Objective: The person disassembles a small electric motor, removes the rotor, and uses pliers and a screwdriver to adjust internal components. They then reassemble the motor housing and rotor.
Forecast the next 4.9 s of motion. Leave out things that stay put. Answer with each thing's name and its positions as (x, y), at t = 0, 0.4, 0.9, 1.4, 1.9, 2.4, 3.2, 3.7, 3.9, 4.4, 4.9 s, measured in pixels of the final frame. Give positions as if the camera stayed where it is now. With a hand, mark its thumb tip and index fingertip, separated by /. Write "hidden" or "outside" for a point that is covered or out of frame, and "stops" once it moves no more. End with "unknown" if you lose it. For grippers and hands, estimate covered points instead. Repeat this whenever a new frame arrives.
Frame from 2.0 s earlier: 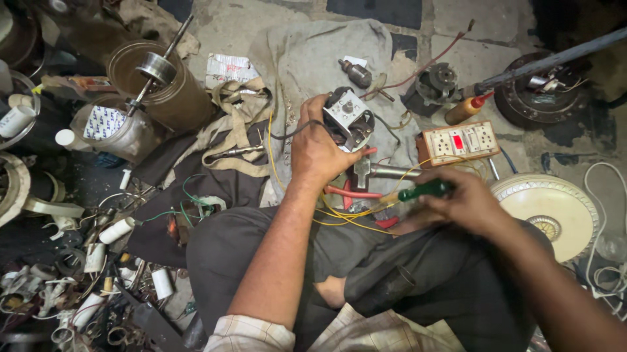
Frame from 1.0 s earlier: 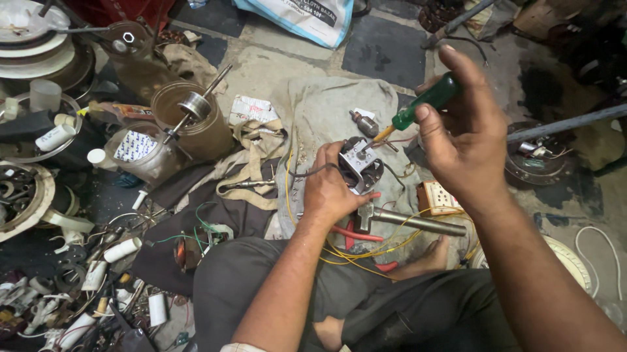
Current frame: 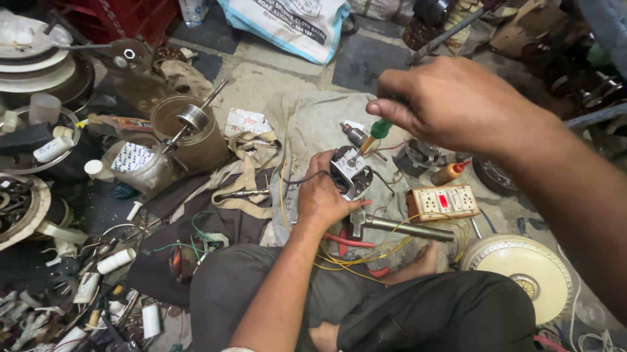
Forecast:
small electric motor with metal bracket: (351, 172) (352, 172) (354, 172) (353, 172) (341, 166) (294, 156) (335, 181) stops
green-handled screwdriver: (378, 132) (378, 123) (381, 119) (378, 121) (473, 133) (414, 233) (378, 251) stops
left hand: (368, 203)/(334, 152) (368, 201)/(335, 150) (369, 203)/(334, 150) (368, 203)/(334, 149) (361, 188)/(322, 146) (324, 169)/(267, 134) (344, 214)/(301, 154) (299, 203)/(303, 181) (280, 211)/(295, 202) (285, 192)/(284, 192) (279, 173)/(275, 170)
right hand: (381, 118)/(383, 103) (388, 123)/(367, 106) (389, 121)/(385, 90) (393, 122)/(377, 104) (502, 147)/(508, 129) (425, 246)/(422, 233) (392, 249)/(394, 236) (342, 203)/(371, 163) (338, 196)/(360, 160) (339, 192)/(356, 161) (346, 210)/(369, 165)

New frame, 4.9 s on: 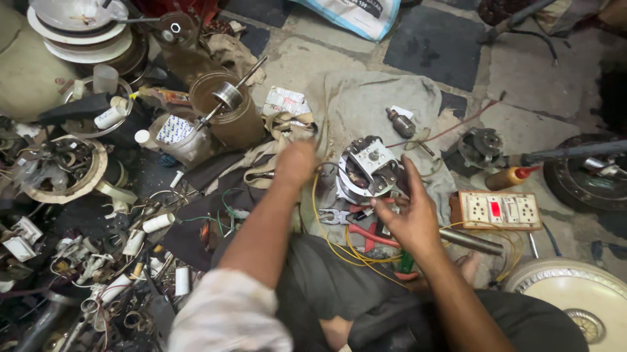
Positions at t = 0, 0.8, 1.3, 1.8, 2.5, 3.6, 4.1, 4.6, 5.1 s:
left hand: (314, 153)/(311, 150) (365, 202)/(329, 174) (374, 195)/(340, 155) (376, 195)/(342, 157) unknown
right hand: (374, 201)/(405, 156) (396, 186)/(401, 183) (358, 165)/(381, 136) (360, 163)/(383, 138) (364, 165)/(381, 140) (363, 195)/(361, 185) (366, 197)/(359, 186) (364, 197)/(356, 183) (360, 197)/(353, 181)

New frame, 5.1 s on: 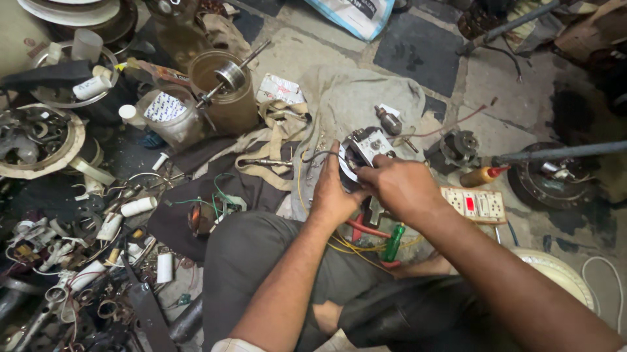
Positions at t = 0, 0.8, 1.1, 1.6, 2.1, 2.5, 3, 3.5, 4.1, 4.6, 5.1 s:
left hand: (368, 190)/(332, 141) (371, 182)/(364, 178) (369, 183)/(365, 178) (330, 160)/(323, 157) (309, 176)/(302, 172) (309, 152)/(309, 151) (325, 154)/(323, 155) (279, 109)/(279, 103) (322, 172)/(323, 173) (298, 136)/(298, 135) (356, 241)/(366, 228)
right hand: (368, 191)/(361, 175) (398, 242)/(405, 228) (397, 244)/(405, 228) (409, 235)/(414, 224) (437, 206)/(440, 198) (424, 212)/(428, 204) (421, 213)/(423, 206) (421, 225)/(425, 215) (410, 233)/(415, 221) (404, 230)/(404, 221) (382, 231)/(372, 230)

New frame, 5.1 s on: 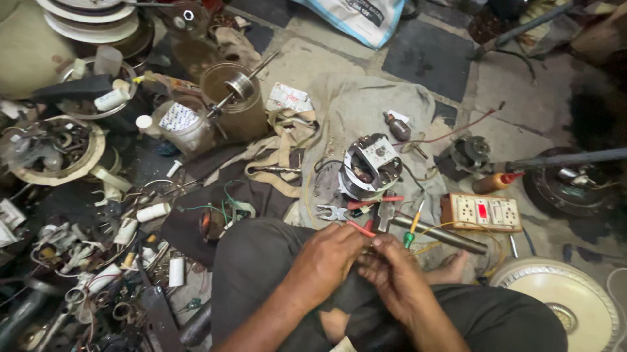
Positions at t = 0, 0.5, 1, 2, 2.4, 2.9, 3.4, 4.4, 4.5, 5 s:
left hand: (356, 250)/(366, 236) (339, 189)/(339, 179) (346, 202)/(337, 171) (348, 216)/(343, 199) (356, 219)/(360, 216) (357, 225)/(361, 221) (340, 193)/(347, 183) (334, 195)/(338, 190) (342, 197)/(341, 185) (362, 194)/(338, 154)
right hand: (384, 240)/(375, 239) (382, 197)/(383, 185) (367, 196)/(366, 186) (367, 192)/(370, 188) (369, 194)/(366, 186) (372, 195)/(371, 186) (379, 197)/(370, 184) (379, 197)/(368, 181) (379, 198)/(373, 186) (375, 200)/(372, 192)

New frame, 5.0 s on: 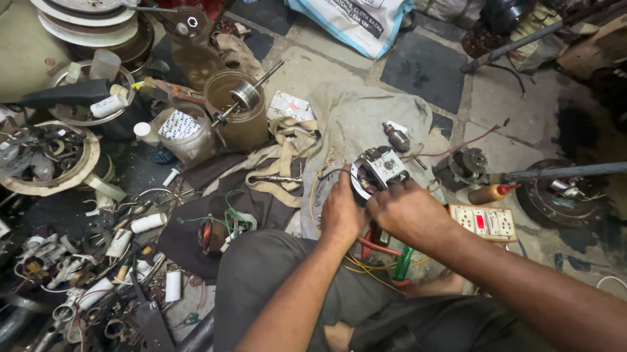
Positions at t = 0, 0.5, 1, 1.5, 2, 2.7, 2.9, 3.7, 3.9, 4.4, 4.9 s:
left hand: (369, 205)/(345, 164) (361, 201)/(347, 171) (368, 206)/(348, 167) (364, 202)/(349, 168) (367, 205)/(348, 167) (383, 208)/(352, 167) (384, 209)/(355, 170) stops
right hand: (386, 213)/(383, 204) (378, 212)/(380, 206) (382, 212)/(380, 206) (379, 215)/(379, 208) (377, 211)/(379, 205) (408, 212)/(407, 209) (416, 184)/(414, 180) (414, 188)/(412, 177) (415, 197)/(408, 183) (407, 189)/(403, 184) (405, 189)/(404, 183)

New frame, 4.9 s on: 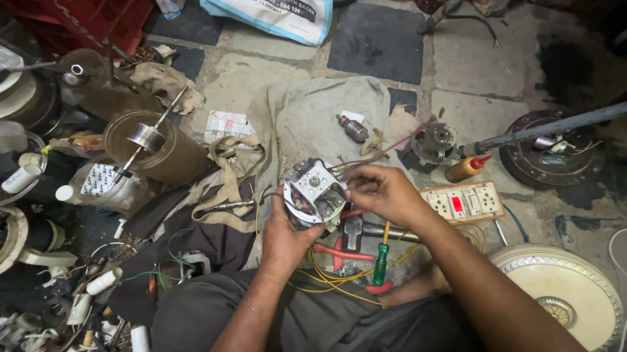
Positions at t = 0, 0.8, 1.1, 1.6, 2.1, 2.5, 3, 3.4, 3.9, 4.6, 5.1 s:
green-handled screwdriver: (383, 251) (383, 251) (383, 251) (383, 251) (383, 251) (383, 251) (383, 251) (388, 252) (446, 225) (306, 173) (305, 173)
left hand: (327, 222)/(291, 185) (327, 224)/(290, 187) (327, 225)/(291, 189) (320, 230)/(287, 197) (251, 193)/(249, 175) (284, 186)/(280, 177) (292, 188)/(281, 183) (290, 191)/(283, 192) (293, 193)/(290, 185) stops
right hand: (349, 194)/(347, 187) (353, 197)/(349, 193) (352, 198)/(348, 192) (354, 195)/(351, 186) (357, 195)/(353, 189) (358, 194)/(355, 188) (360, 196)/(356, 189) (387, 266)/(399, 257) (448, 242)/(456, 226) (309, 179)/(312, 126) (311, 180)/(302, 137)

